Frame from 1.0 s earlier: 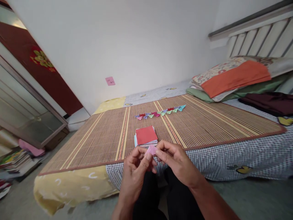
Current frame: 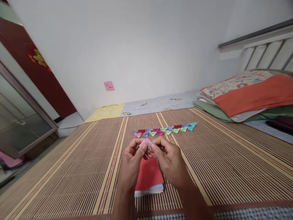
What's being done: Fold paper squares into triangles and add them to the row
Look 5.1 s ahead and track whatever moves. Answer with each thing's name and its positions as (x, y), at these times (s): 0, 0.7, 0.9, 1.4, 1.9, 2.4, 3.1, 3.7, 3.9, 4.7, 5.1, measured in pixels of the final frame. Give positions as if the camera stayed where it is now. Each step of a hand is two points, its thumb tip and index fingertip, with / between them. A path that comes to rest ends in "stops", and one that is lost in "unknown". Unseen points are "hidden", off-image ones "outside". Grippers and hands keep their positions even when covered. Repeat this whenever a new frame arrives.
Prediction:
pink folded paper: (146, 144) (140, 147) (144, 148) (145, 148) (144, 145) (145, 145) (145, 147) stops
left hand: (147, 143)/(148, 146) (140, 145)/(140, 147) (144, 146)/(143, 148) (147, 146)/(145, 149) (144, 145)/(143, 146) (148, 145)/(145, 145) (147, 146)/(145, 145) (148, 147)/(146, 146) stops
right hand: (151, 145)/(151, 154) (145, 146)/(144, 152) (147, 145)/(146, 149) (148, 144)/(147, 149) (153, 142)/(151, 144) (153, 144)/(150, 145) (153, 146)/(147, 148) (153, 147)/(149, 150) stops

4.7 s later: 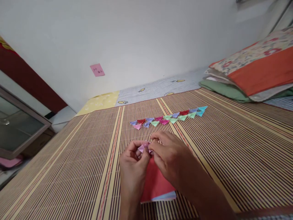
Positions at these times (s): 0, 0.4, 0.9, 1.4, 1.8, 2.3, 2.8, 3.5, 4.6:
pink folded paper: (145, 148) (146, 149) (150, 146) (146, 142) (155, 140) (163, 159) (154, 155) (150, 150) (152, 146)
left hand: (151, 146)/(148, 145) (150, 146)/(148, 146) (152, 146)/(152, 145) (146, 144)/(145, 144) (153, 144)/(155, 145) (160, 158)/(168, 160) (153, 151)/(154, 158) (150, 148)/(153, 151) (149, 146)/(152, 147)
right hand: (156, 149)/(150, 153) (156, 146)/(150, 151) (161, 140)/(155, 147) (152, 143)/(152, 142) (158, 140)/(159, 145) (163, 153)/(162, 157) (157, 149)/(154, 152) (158, 143)/(156, 149) (158, 145)/(151, 142)

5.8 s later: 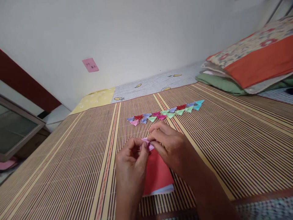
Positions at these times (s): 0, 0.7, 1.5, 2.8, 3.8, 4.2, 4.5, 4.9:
pink folded paper: (148, 144) (149, 145) (150, 143) (151, 145) (147, 146) (152, 147) (153, 148) (154, 143)
left hand: (149, 142)/(150, 146) (148, 143)/(152, 144) (147, 144)/(150, 145) (150, 144)/(157, 143) (147, 141)/(152, 143) (149, 147)/(152, 150) (152, 146)/(153, 150) (152, 143)/(155, 147)
right hand: (153, 137)/(149, 144) (153, 138)/(151, 146) (157, 139)/(152, 140) (154, 140)/(154, 146) (152, 140)/(150, 146) (156, 141)/(154, 146) (156, 141)/(155, 146) (157, 138)/(154, 141)

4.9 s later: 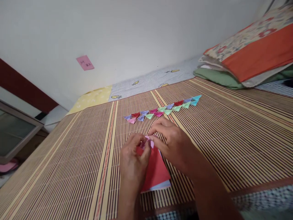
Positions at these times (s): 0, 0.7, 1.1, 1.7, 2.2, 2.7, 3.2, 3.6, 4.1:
pink folded paper: (150, 141) (148, 138) (148, 138) (150, 139) (148, 137) (148, 138) (198, 114) (170, 116) (211, 90)
left hand: (148, 141)/(150, 145) (148, 141)/(151, 143) (147, 141)/(151, 142) (149, 138)/(147, 133) (143, 134)/(148, 130) (143, 133)/(146, 130) (126, 132)/(131, 130) (104, 138)/(107, 136) (113, 136)/(115, 136)
right hand: (152, 136)/(149, 139) (154, 138)/(152, 142) (153, 137)/(152, 142) (158, 135)/(154, 139) (153, 135)/(151, 138) (149, 136)/(147, 137) (183, 117)/(187, 122) (171, 117)/(173, 119) (204, 96)/(207, 94)

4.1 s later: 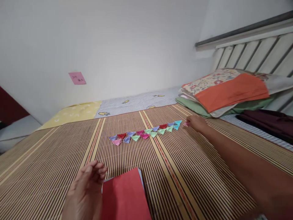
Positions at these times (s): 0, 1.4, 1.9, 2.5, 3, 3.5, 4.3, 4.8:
red paper square: (125, 198) (125, 198) (125, 198) (125, 198) (125, 198) (125, 198) (123, 204) (122, 196)
left hand: (92, 164)/(94, 165) (97, 162)/(97, 164) (96, 163)/(97, 165) (98, 163)/(99, 165) (100, 163)/(100, 164) (92, 165)/(95, 165) (111, 170)/(117, 171) (108, 167)/(114, 168)

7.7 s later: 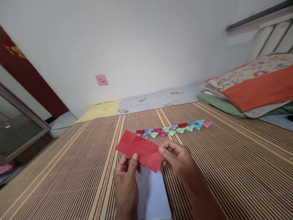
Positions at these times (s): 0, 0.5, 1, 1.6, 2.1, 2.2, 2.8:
red paper square: (141, 151) (137, 151) (136, 148) (134, 151) (142, 150) (144, 151) (153, 153)
left hand: (138, 154)/(139, 157) (137, 153)/(140, 165) (144, 155)/(143, 151) (139, 153)/(136, 151) (149, 157)/(148, 159) (151, 159)/(151, 162) (151, 159)/(153, 162)
right hand: (159, 147)/(161, 155) (157, 159)/(148, 155) (155, 150)/(156, 156) (149, 156)/(148, 152) (152, 154)/(150, 151) (153, 155)/(152, 144) (156, 155)/(155, 153)

